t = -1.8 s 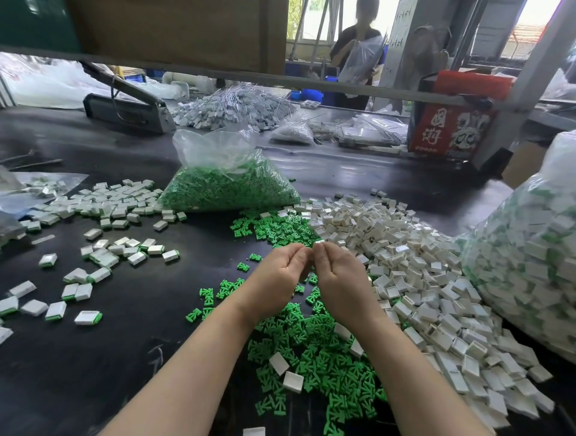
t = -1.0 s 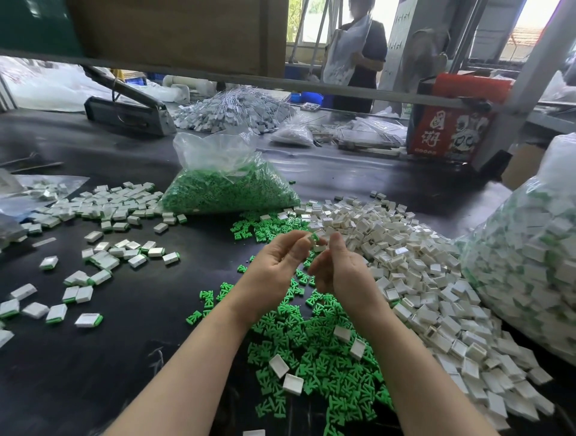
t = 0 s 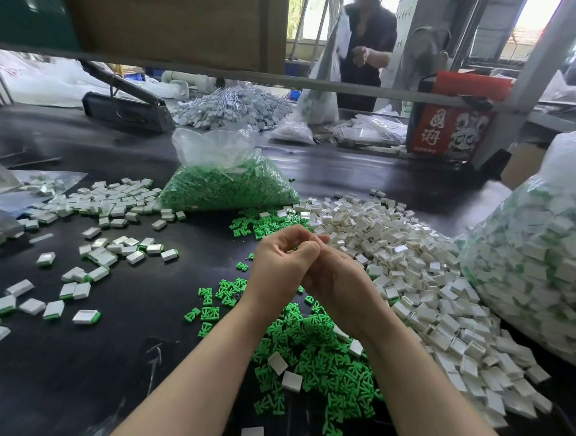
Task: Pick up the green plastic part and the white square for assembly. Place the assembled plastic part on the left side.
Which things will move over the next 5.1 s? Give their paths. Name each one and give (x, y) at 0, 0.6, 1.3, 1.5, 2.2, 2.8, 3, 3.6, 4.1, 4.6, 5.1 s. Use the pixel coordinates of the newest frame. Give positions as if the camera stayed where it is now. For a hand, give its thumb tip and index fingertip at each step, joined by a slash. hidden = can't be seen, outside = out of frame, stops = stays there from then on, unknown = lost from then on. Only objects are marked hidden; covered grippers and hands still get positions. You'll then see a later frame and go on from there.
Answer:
white square case with green insert: hidden hidden hidden (311, 246) (217, 253) (158, 257) stops
white square plastic case: hidden hidden hidden hidden hidden hidden hidden hidden (294, 247) (298, 244) (306, 243)
left hand: (313, 248)/(324, 253) (312, 249)/(332, 248) (309, 249)/(329, 253) (310, 242)/(328, 248) (166, 252)/(160, 251) (268, 236)/(259, 258) (304, 252)/(306, 252) (297, 248)/(292, 240) (297, 252)/(296, 242) (305, 248)/(300, 240) (317, 247)/(308, 240)
right hand: (307, 241)/(285, 247) (301, 242)/(286, 254) (307, 234)/(295, 266) (330, 225)/(296, 259) (349, 252)/(349, 254) (364, 273)/(339, 259) (347, 258)/(342, 258) (282, 290)/(281, 262) (292, 282)/(288, 266) (306, 283)/(301, 280) (313, 241)/(320, 232)

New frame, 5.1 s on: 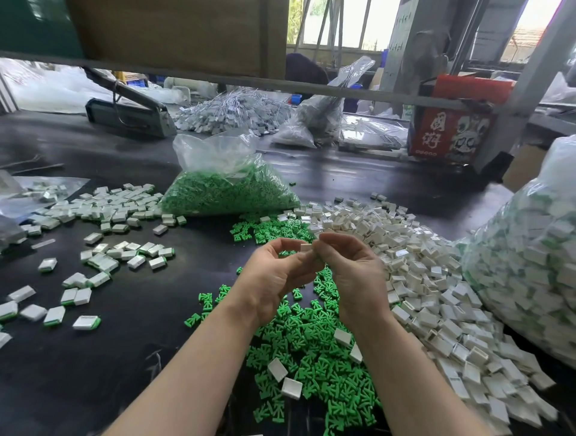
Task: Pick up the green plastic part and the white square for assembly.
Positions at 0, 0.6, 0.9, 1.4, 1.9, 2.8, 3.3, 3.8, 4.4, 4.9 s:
white square plastic case: (306, 248) (303, 245) (302, 244) (309, 246) (311, 249) (310, 261) (313, 258) hidden hidden hidden
small green plastic clip: (314, 245) (312, 245) (322, 242) (317, 244) (317, 246) (315, 257) (316, 257) hidden hidden hidden
left hand: (317, 252)/(308, 245) (312, 253)/(303, 243) (308, 247)/(304, 239) (315, 248)/(315, 240) (317, 252)/(316, 243) (311, 259)/(304, 267) (316, 259)/(316, 279) (316, 260)/(310, 278) (314, 259)/(314, 278) (315, 260)/(316, 278)
right hand: (313, 245)/(320, 237) (316, 248)/(312, 242) (328, 244)/(323, 238) (322, 245)/(325, 241) (320, 248)/(320, 243) (316, 250)/(314, 268) (319, 252)/(316, 264) (318, 256)/(320, 281) (314, 260)/(316, 286) (317, 260)/(315, 286)

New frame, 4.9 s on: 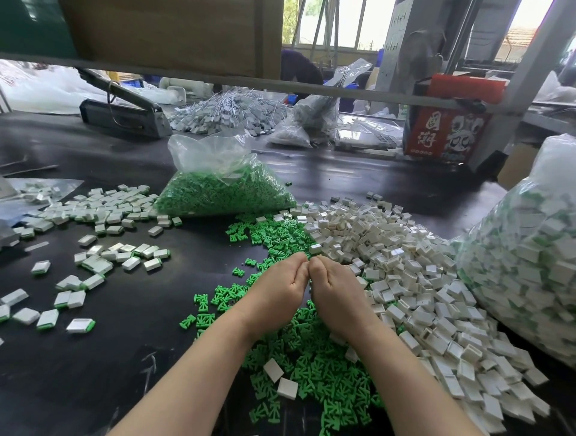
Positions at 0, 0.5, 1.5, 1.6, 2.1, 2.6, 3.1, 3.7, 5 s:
left hand: (310, 260)/(312, 278) (311, 260)/(311, 279) (306, 255)/(308, 278) (310, 252)/(308, 278) (311, 250)/(321, 268) (313, 252)/(320, 274) (311, 254)/(318, 275) (302, 254)/(307, 268) (301, 258)/(305, 266)
right hand: (312, 259)/(310, 286) (312, 258)/(310, 287) (318, 243)/(317, 285) (309, 247)/(308, 289) (320, 244)/(305, 273) (319, 247)/(306, 285) (317, 247)/(307, 285) (305, 257)/(299, 282) (310, 253)/(322, 278)

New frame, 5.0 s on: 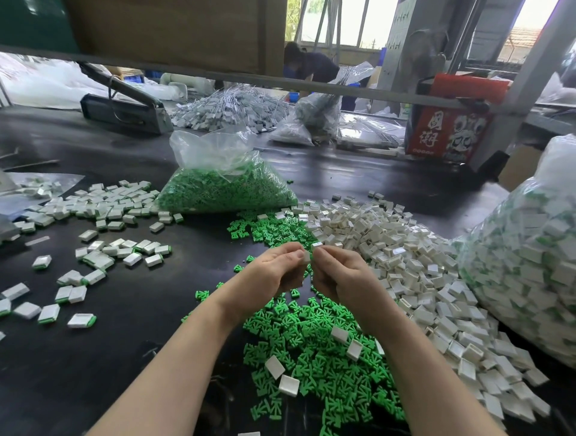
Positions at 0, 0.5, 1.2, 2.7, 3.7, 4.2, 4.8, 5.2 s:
left hand: (303, 256)/(307, 264) (313, 266)/(309, 280) (306, 261)/(315, 262) (310, 261)/(307, 263) (311, 266)/(306, 287) (311, 263)/(319, 285) (318, 265)/(322, 285) (314, 263)/(311, 280)
right hand: (312, 251)/(325, 276) (314, 263)/(331, 286) (315, 252)/(320, 279) (314, 256)/(318, 281) (309, 260)/(309, 290) (303, 256)/(304, 294) (308, 255)/(304, 291) (314, 255)/(322, 283)

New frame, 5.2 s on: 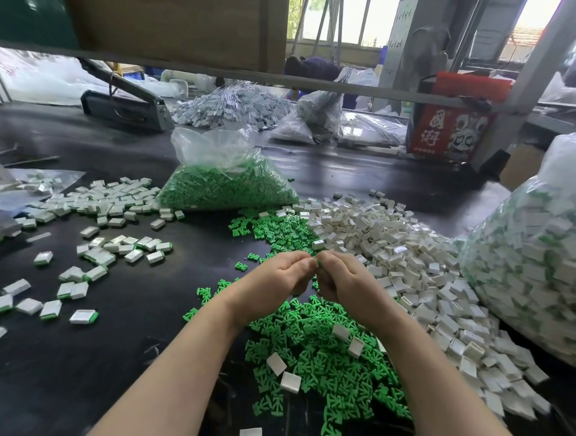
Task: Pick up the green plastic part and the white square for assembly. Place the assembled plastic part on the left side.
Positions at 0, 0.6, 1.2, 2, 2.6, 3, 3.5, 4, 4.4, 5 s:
left hand: (316, 260)/(313, 278) (320, 267)/(328, 293) (317, 267)/(320, 287) (322, 280)/(314, 300) (301, 261)/(309, 261) (299, 267)/(305, 237) (302, 274)/(309, 239) (309, 283)/(314, 263) (308, 283)/(313, 263) (307, 275)/(313, 265)
right hand: (316, 253)/(324, 281) (305, 254)/(306, 293) (308, 258)/(314, 293) (306, 264)/(309, 291) (324, 276)/(324, 287) (326, 281)/(324, 262) (366, 265)/(356, 264) (337, 268)/(336, 261) (357, 270)/(354, 270) (347, 275)/(350, 279)

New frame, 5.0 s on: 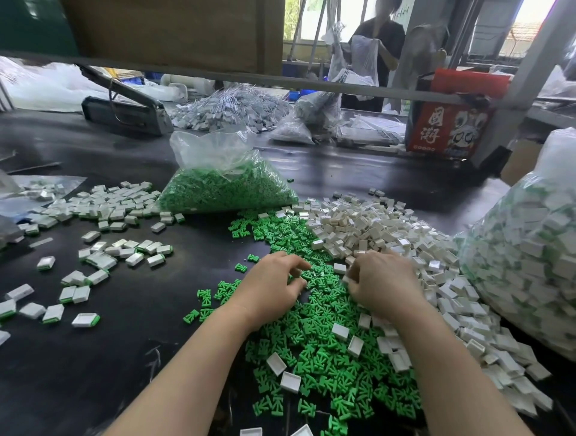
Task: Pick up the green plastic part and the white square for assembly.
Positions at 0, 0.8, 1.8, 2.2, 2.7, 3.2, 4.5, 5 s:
white square plastic case: hidden (304, 252) (302, 244) (305, 247) (305, 258) (312, 259) (315, 266) (317, 252)
small green plastic clip: hidden (327, 258) (312, 244) (312, 246) (308, 253) hidden hidden (322, 251)
left hand: (306, 275)/(312, 265) (311, 258)/(305, 247) (304, 246)/(303, 237) (307, 250)/(305, 242) (306, 255)/(304, 281) (313, 259)/(311, 280) (319, 265)/(321, 285) (322, 253)/(324, 274)
right hand: (347, 275)/(350, 278) (325, 261)/(325, 259) (318, 247)/(319, 242) (315, 247)/(318, 244) (307, 257)/(309, 251) (313, 250)/(314, 280) (320, 255)/(321, 286) (338, 239)/(321, 276)

